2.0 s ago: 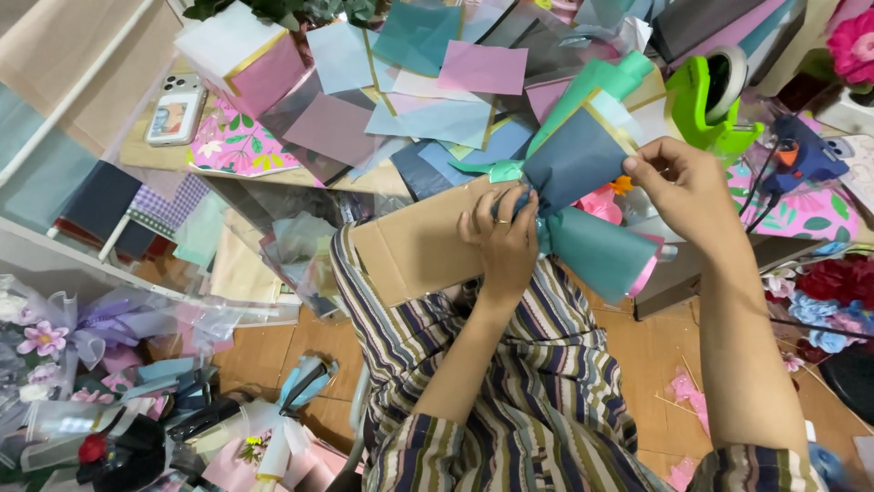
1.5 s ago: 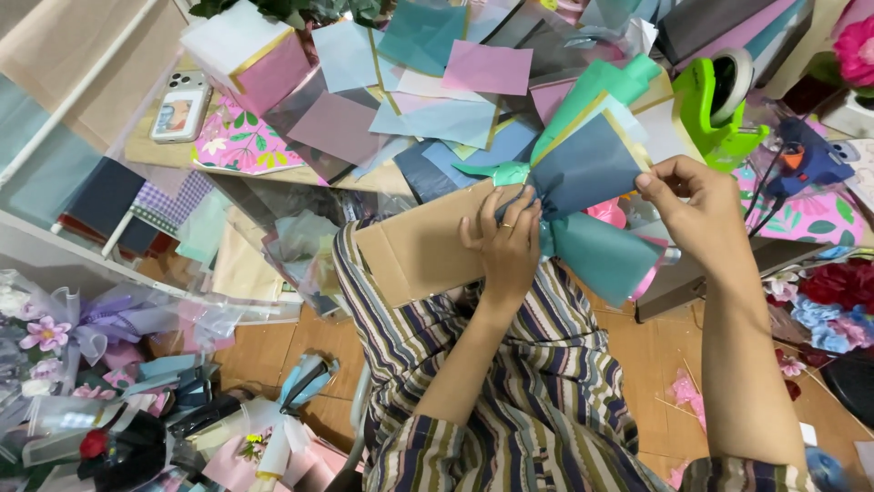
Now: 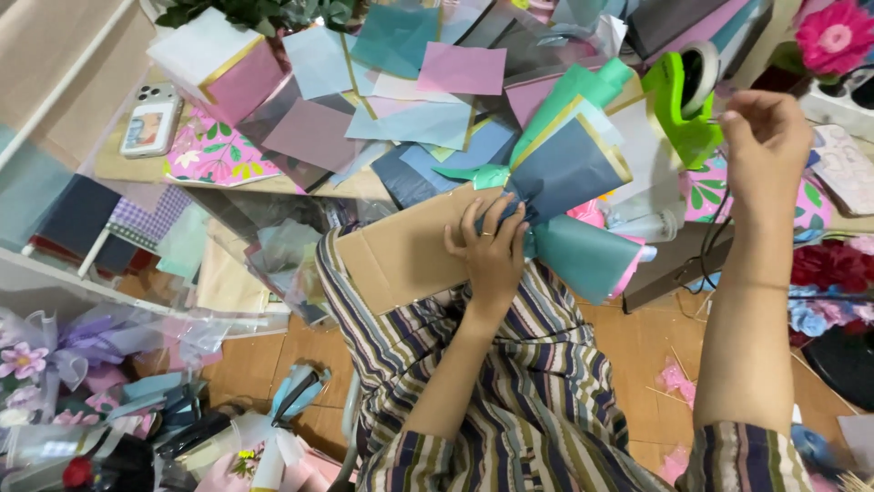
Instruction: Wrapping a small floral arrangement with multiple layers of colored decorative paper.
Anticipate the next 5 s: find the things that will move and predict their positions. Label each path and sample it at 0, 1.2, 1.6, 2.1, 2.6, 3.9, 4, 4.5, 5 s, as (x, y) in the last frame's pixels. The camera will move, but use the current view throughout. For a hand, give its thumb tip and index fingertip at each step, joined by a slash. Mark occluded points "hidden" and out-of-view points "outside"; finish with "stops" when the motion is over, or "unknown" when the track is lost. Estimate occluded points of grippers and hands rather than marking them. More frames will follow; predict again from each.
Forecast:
piece of clear tape: hidden (717, 162) (708, 174) (550, 198) (506, 193) (518, 206) (519, 206) (513, 214) hidden
right hand: (733, 117)/(740, 99) (718, 162)/(723, 163) (725, 181)/(730, 179) (566, 209)/(550, 189) (520, 206)/(507, 182) (537, 228)/(538, 216) (542, 228)/(542, 218) (545, 260)/(530, 226) (528, 247)/(535, 253)

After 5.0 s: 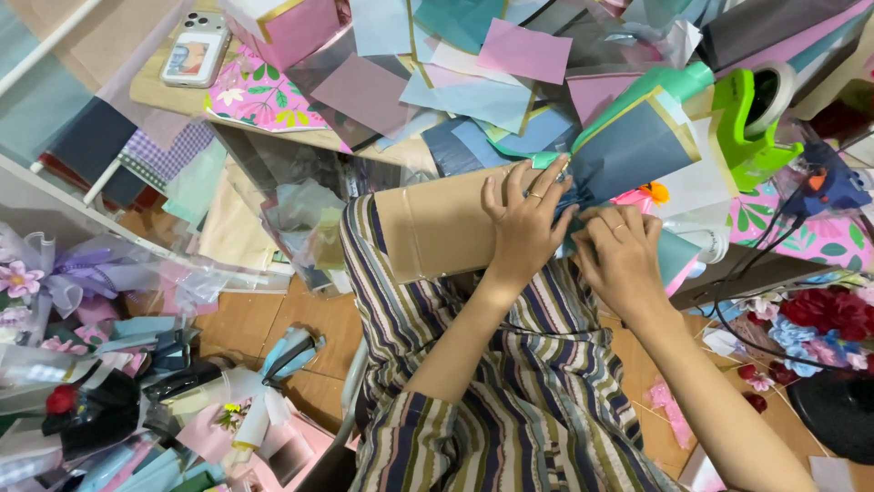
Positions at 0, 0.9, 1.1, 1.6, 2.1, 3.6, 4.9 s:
paper-wrapped bouquet on cardboard base: (565, 204) (575, 201) (581, 198) (591, 200) (590, 199) (573, 217) (513, 185)
left hand: (576, 201)/(568, 181) (576, 197)/(567, 184) (578, 197)/(574, 172) (589, 198)/(580, 170) (570, 201)/(580, 170) (575, 217)/(569, 172) (481, 211)/(449, 159)
right hand: (575, 233)/(583, 240) (589, 220)/(594, 229) (591, 221)/(592, 229) (583, 215)/(583, 227) (582, 215)/(580, 226) (564, 296)/(554, 282) (553, 259)/(581, 205)

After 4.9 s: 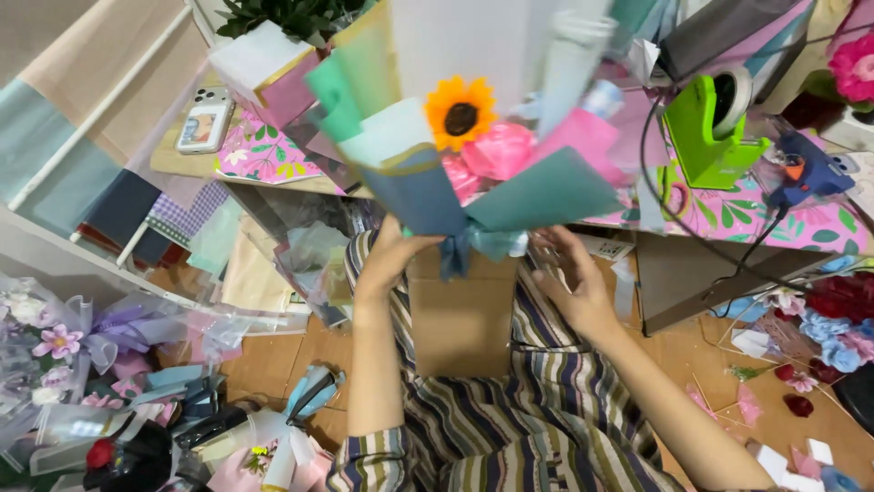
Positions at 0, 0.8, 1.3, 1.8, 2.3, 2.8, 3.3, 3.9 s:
paper-wrapped bouquet on cardboard base: (467, 212) (358, 260) (394, 272) (376, 262) (409, 226) (516, 205) (499, 187) (499, 187)
translucent frosted wrapping sheet: hidden hidden (492, 242) (492, 242) (571, 114) (743, 143) (537, 233) (431, 240)
bunch of dark blue and black wrapping sheets: (423, 180) (423, 180) (423, 180) (455, 198) (563, 100) (718, 158) (571, 216) (722, 132)
left hand: (458, 238)/(426, 194) (324, 271)/(346, 259) (328, 267)/(348, 257) (351, 242)/(367, 234) (380, 228)/(388, 223) (494, 212)/(464, 212) (481, 257)/(475, 226) (381, 251)/(401, 237)
right hand: (529, 276)/(548, 223) (520, 192)/(498, 177) (517, 209)/(501, 200) (526, 220)/(497, 201) (606, 144)/(595, 135) (783, 173)/(788, 161) (615, 229)/(616, 227) (783, 180)/(826, 151)

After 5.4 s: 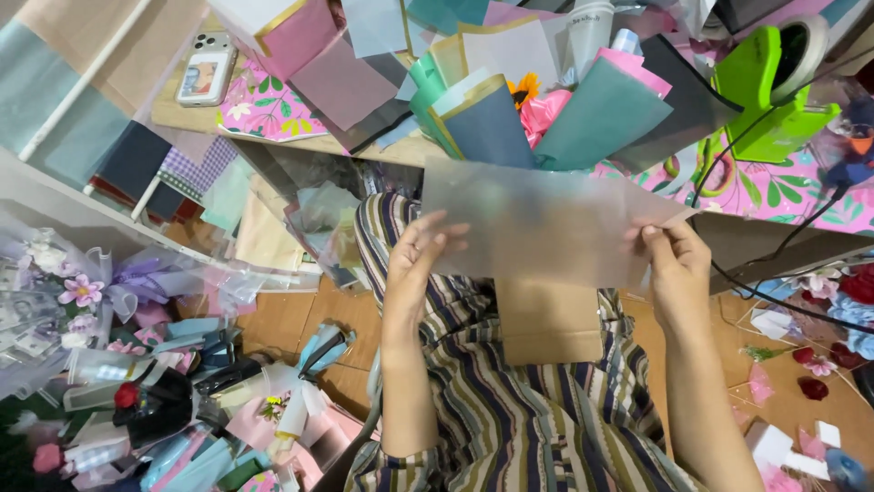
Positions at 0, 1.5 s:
left hand: (441, 235)/(443, 211) (471, 197)/(483, 198)
right hand: (650, 229)/(637, 224) (595, 190)/(586, 198)

